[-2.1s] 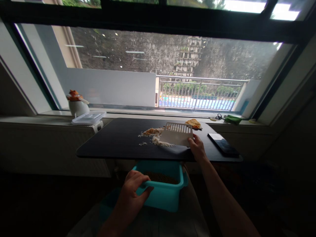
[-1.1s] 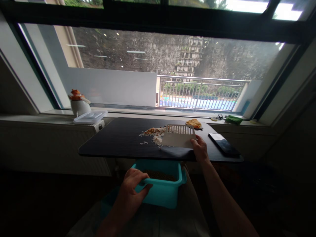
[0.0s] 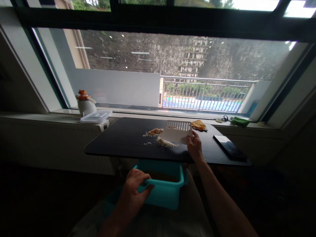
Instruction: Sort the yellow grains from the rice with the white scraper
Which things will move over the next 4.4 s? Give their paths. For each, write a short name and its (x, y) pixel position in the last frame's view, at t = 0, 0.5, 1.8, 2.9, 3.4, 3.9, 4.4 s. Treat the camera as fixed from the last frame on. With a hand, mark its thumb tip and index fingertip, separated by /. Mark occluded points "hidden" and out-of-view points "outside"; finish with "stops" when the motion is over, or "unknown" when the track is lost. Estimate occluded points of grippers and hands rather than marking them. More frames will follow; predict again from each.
white slotted scraper: (177, 132) hidden (153, 142) (195, 127) (191, 133) (177, 130) (174, 131)
teal plastic tub: (159, 184) (154, 184) (141, 183) (154, 187) (155, 187) (154, 186) (153, 184)
pile of rice and yellow grains: (163, 137) hidden (176, 135) (175, 134) (168, 132) (161, 133) (158, 134)
left hand: (151, 182)/(151, 182) (144, 182)/(145, 181) (134, 183)/(133, 180) (146, 184)/(146, 182) (147, 185)/(147, 184) (146, 184)/(146, 183) (145, 182)/(145, 180)

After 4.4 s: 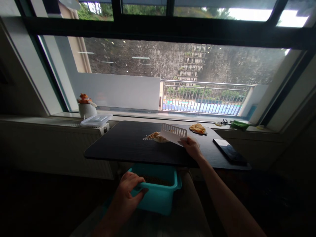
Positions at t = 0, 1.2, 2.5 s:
white slotted scraper: (174, 134) (177, 134) (179, 152)
teal plastic tub: (153, 189) (155, 190) (163, 193)
left hand: (145, 187)/(146, 184) (146, 189)/(147, 188) (155, 187)/(156, 186)
right hand: (181, 141)/(180, 141) (187, 141)/(187, 139) (195, 150)/(193, 145)

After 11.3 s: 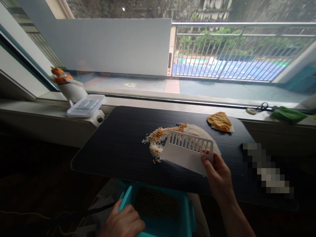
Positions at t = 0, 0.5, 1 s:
white slotted scraper: (188, 151) (180, 152) (183, 158)
right hand: (201, 156)/(200, 152) (195, 158)/(194, 153) (198, 164)/(197, 158)

